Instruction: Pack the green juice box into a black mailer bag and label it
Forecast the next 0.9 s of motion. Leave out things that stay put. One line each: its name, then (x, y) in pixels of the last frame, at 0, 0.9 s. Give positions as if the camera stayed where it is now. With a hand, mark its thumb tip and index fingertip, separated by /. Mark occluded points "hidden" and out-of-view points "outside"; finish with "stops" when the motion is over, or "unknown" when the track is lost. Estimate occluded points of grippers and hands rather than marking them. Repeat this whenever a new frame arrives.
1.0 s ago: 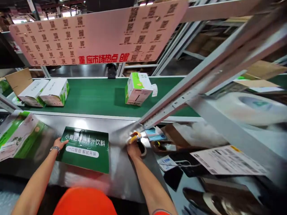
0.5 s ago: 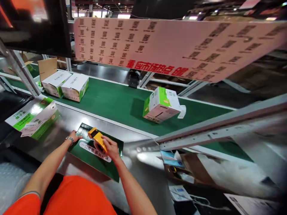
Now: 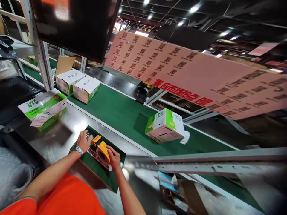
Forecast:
yellow tape dispenser: (102, 149) (96, 148)
left hand: (91, 136)/(88, 131) (76, 130)/(75, 133)
right hand: (108, 149)/(105, 148) (97, 153)/(96, 145)

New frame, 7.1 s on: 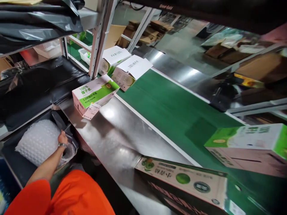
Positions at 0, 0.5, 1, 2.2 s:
black mailer bag: (63, 127) (115, 188) outside (145, 212)
left hand: (67, 132)/(68, 132) (113, 214)/(123, 205) outside (165, 201)/(155, 194)

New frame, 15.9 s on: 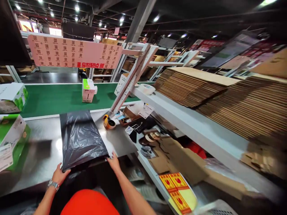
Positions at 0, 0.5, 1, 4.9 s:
black mailer bag: (82, 139) (83, 142) (87, 148) (83, 144)
right hand: (106, 156)/(109, 151) (110, 154)/(113, 156) (118, 153)/(115, 150) unknown

